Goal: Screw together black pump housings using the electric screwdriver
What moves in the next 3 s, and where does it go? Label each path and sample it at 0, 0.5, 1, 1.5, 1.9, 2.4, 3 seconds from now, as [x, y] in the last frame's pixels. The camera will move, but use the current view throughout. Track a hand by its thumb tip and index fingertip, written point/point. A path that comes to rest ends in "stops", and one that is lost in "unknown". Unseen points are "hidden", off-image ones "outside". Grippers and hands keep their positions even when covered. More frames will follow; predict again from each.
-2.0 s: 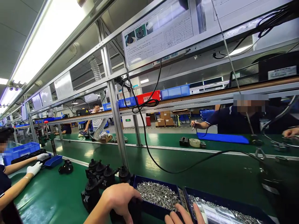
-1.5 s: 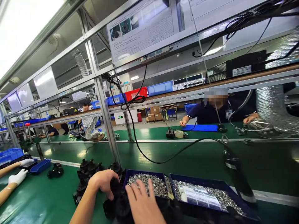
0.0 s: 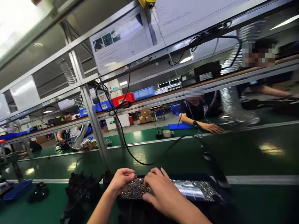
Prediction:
small silver screws: [135, 176] [137, 182] hidden hidden hidden hidden hidden
left hand: [138, 175]/[136, 175] [138, 187]/[137, 185] [143, 220]/[143, 212] [131, 218]/[135, 215] [128, 221]/[134, 212] outside/[135, 214] [138, 220]/[141, 193]
right hand: [146, 196]/[145, 191] [142, 180]/[138, 183] [166, 210]/[159, 217] [156, 221]/outside outside outside [136, 209]/[130, 212]

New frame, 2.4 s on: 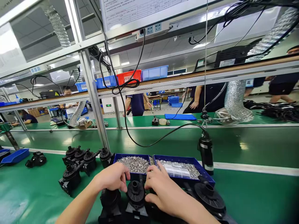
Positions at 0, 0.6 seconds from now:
left hand: [124, 193]/[128, 183] [134, 190]/[136, 168]
right hand: [147, 200]/[148, 197] [133, 181]/[127, 183]

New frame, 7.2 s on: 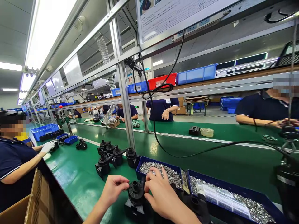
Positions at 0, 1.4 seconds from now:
left hand: [131, 185]/[129, 185] [121, 187]/[119, 175]
right hand: [148, 193]/[148, 198] [138, 199]/[140, 203]

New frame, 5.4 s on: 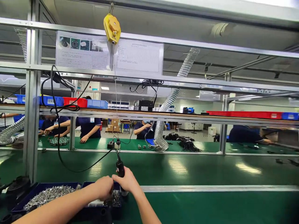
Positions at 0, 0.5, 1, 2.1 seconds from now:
black electric screwdriver: [121, 175] [126, 175] hidden [114, 180]
left hand: [107, 197]/[109, 198] [111, 200]/[113, 194] [112, 202]/[108, 207] outside

